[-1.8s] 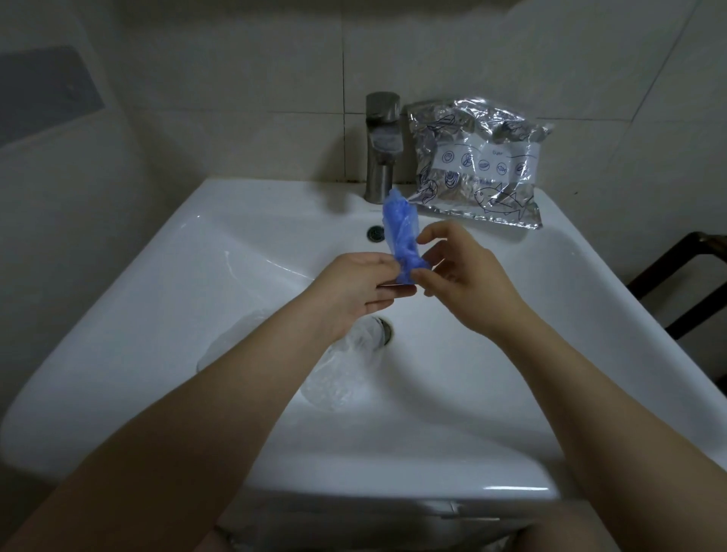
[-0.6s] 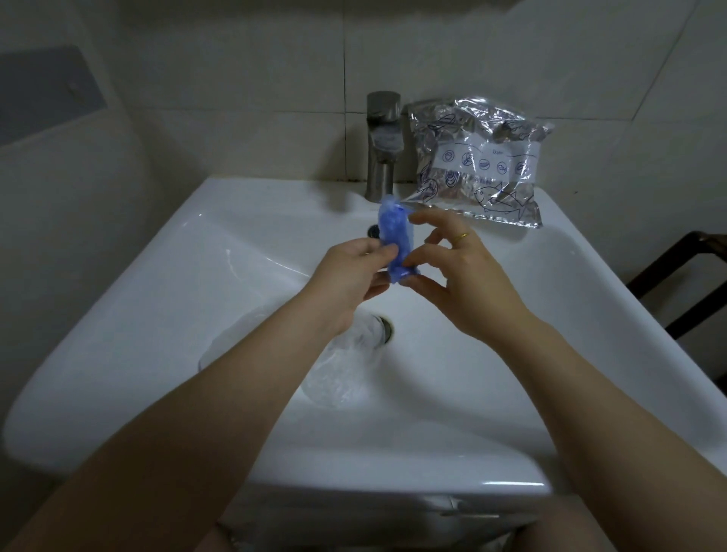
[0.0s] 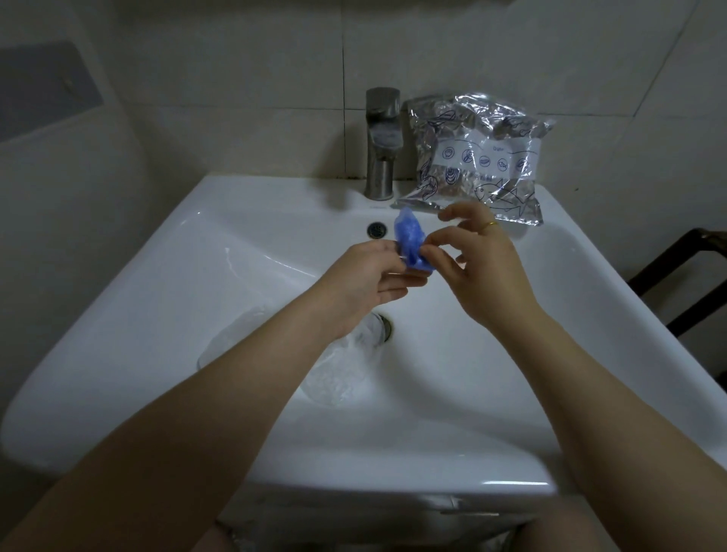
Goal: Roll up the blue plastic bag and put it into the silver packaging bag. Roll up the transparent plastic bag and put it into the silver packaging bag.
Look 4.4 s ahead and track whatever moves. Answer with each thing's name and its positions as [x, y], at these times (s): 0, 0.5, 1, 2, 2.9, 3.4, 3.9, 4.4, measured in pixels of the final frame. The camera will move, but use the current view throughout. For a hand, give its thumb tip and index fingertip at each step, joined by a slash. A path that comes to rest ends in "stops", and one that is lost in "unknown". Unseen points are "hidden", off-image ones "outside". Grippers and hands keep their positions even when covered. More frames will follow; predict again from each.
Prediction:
blue plastic bag: [411, 241] [397, 262] [419, 250] [500, 86] hidden hidden hidden hidden
silver packaging bag: [477, 158] [477, 158] [477, 158] [478, 165] [491, 153] [474, 143] [491, 164] [491, 164]
transparent plastic bag: [344, 363] [344, 363] [344, 363] [344, 363] [344, 363] [344, 363] [344, 363] [346, 321]
left hand: [407, 255]/[425, 250] [396, 247]/[400, 250] [414, 235]/[428, 242] [466, 121]/[461, 81] [465, 102]/[473, 97] [454, 91]/[443, 82] [475, 106]/[481, 103] [422, 197]/[426, 205]
right hand: [420, 251]/[422, 247] [408, 291]/[409, 274] [421, 245]/[433, 212] [502, 78]/[497, 91] [513, 117]/[486, 122] [492, 107]/[495, 105] [427, 252]/[425, 237] [384, 302]/[375, 295]

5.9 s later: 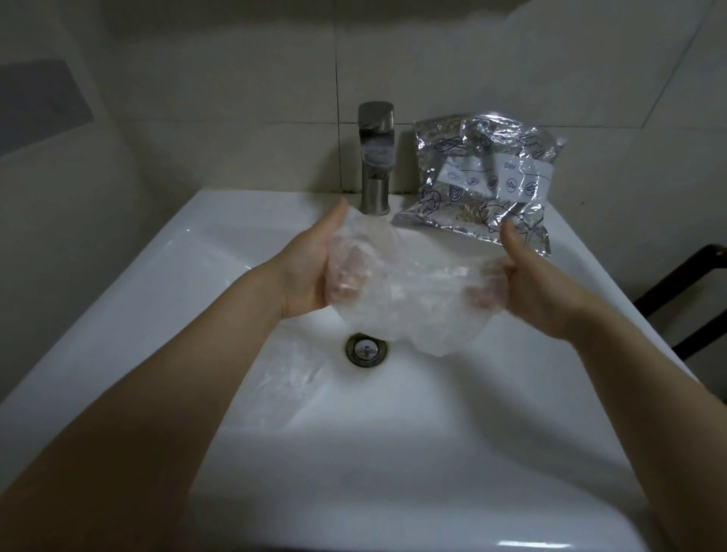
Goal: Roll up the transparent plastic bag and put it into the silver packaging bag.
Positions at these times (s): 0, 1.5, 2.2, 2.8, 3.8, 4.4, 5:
transparent plastic bag: [415, 287] [415, 289] [417, 275] [409, 266] [509, 172] [393, 197] [414, 205]
left hand: [356, 196]/[383, 258] [356, 249]/[370, 217] [350, 237]/[352, 246] [315, 207]/[317, 214] [373, 209]/[397, 242] [379, 228]/[395, 241] [406, 254]/[410, 252]
right hand: [496, 219]/[472, 297] [447, 276]/[440, 274] [494, 263]/[473, 240] [511, 248]/[505, 256] [444, 246]/[444, 203] [437, 239]/[448, 213] [441, 260]/[439, 264]

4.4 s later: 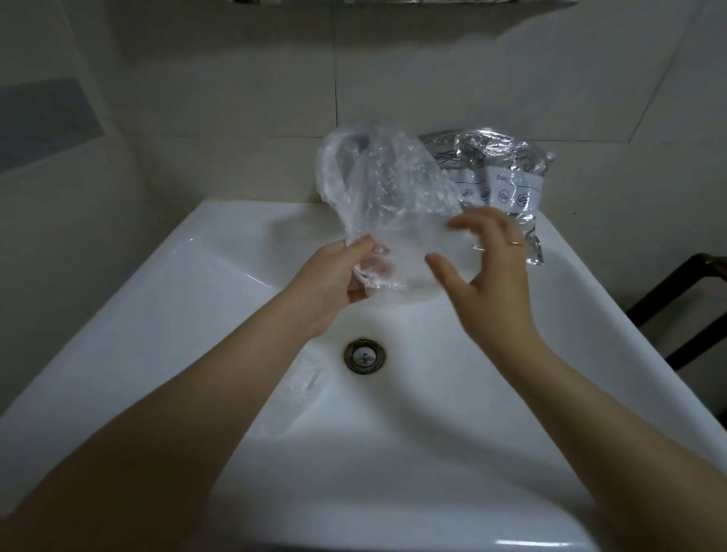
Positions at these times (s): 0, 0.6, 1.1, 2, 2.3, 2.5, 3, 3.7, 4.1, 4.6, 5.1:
transparent plastic bag: [391, 208] [411, 215] [418, 198] [423, 213] [424, 204] [428, 200] [429, 217] [428, 209] [432, 218] [415, 330] [413, 298]
left hand: [376, 238]/[391, 250] [402, 262]/[406, 261] [381, 240]/[404, 238] [375, 277]/[387, 270] [387, 252]/[409, 242] [396, 246]/[404, 240] [394, 265]/[399, 263] [393, 252]/[395, 241] [389, 255]/[398, 252] [345, 298]/[387, 302] [380, 271]/[380, 261]
right hand: [431, 248]/[442, 224] [436, 268]/[434, 272] [461, 249]/[447, 249] [449, 274]/[435, 256] [474, 254]/[461, 241] [454, 249]/[446, 237] [457, 266]/[456, 256] [457, 250]/[452, 246] [469, 254]/[464, 244] [481, 326]/[465, 316] [466, 270]/[468, 263]

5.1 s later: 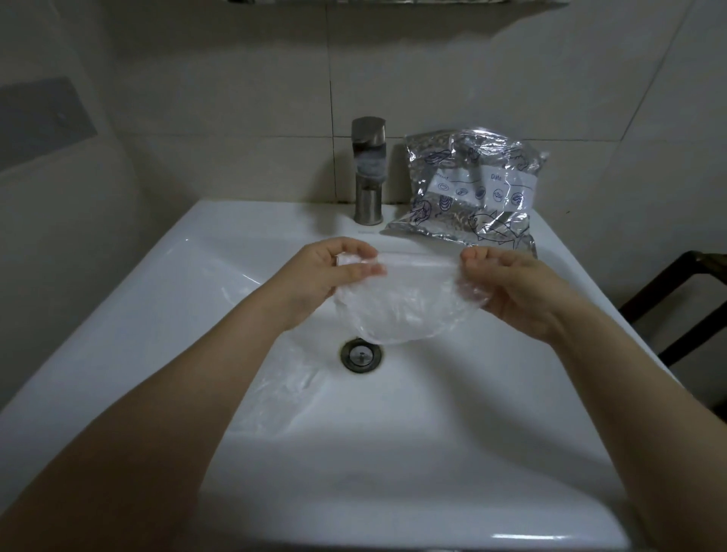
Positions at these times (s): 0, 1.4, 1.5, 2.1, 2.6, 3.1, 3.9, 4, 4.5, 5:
transparent plastic bag: [409, 296] [433, 316] [428, 314] [427, 303] [418, 299] [432, 270] [422, 248] [423, 249] [425, 265] [417, 279]
left hand: [376, 270]/[376, 260] [408, 293]/[416, 275] [412, 299]/[418, 277] [400, 295]/[413, 263] [392, 283]/[405, 270] [392, 268]/[399, 245] [388, 249]/[391, 225] [389, 254]/[394, 226] [384, 253]/[393, 248] [411, 280]/[400, 274]
right hand: [461, 268]/[463, 261] [441, 287]/[447, 272] [460, 280]/[454, 267] [462, 274]/[477, 271] [455, 276]/[459, 280] [497, 249]/[490, 232] [459, 262]/[466, 246] [461, 256]/[466, 245] [472, 252]/[476, 241] [423, 274]/[461, 280]

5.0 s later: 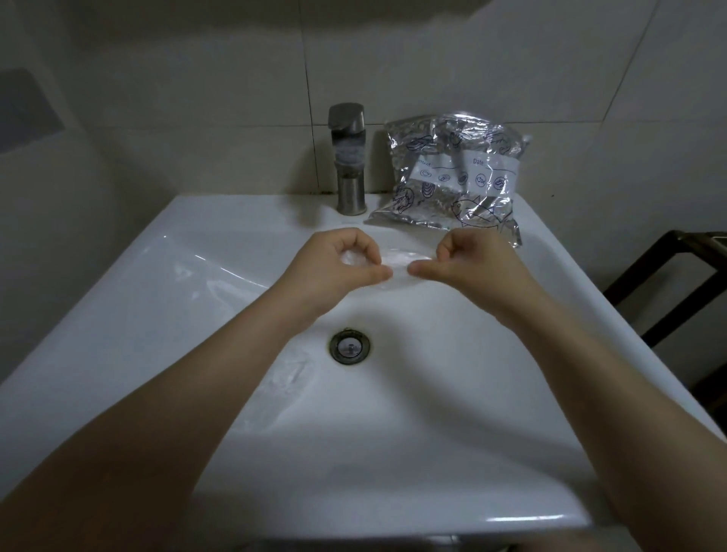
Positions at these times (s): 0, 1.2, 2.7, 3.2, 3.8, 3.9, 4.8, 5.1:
transparent plastic bag: [399, 267] [374, 220] [365, 235] [389, 244] [376, 250] [378, 247] [384, 255] [386, 267]
left hand: [393, 269]/[381, 263] [391, 238]/[399, 250] [377, 249]/[386, 248] [396, 246]/[404, 268] [380, 240]/[391, 246] [379, 238]/[391, 244] [386, 248]/[396, 248] [389, 254]/[392, 251]
right hand: [405, 263]/[443, 267] [394, 261]/[396, 273] [384, 288]/[377, 260] [396, 268]/[411, 253] [392, 268]/[390, 266] [386, 270]/[387, 269] [389, 266]/[388, 250] [389, 267]/[390, 259]

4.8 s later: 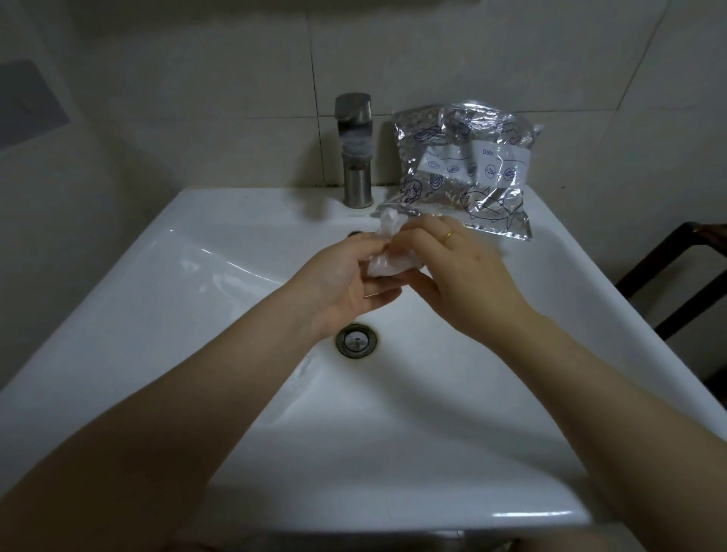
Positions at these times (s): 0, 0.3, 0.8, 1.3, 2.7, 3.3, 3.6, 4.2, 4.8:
silver packaging bag: [465, 167] [465, 167] [465, 167] [465, 167] [466, 197] [447, 266] [465, 224] [495, 194] [467, 121]
transparent plastic bag: [392, 248] [394, 260] [418, 249] [435, 202] [528, 92] hidden hidden hidden hidden
left hand: [394, 241]/[404, 241] [397, 247]/[400, 244] [412, 239]/[421, 243] [429, 201]/[434, 178] [440, 147]/[437, 155] [419, 190]/[427, 192] [424, 193]/[403, 126] [469, 222]/[447, 199] [418, 164]/[407, 182]
right hand: [397, 259]/[397, 243] [398, 260]/[398, 252] [414, 235]/[424, 229] [439, 201]/[438, 197] [529, 90]/[549, 77] [440, 247]/[457, 250] [482, 175]/[493, 176] [486, 127]/[484, 133] [417, 48]/[424, 22]

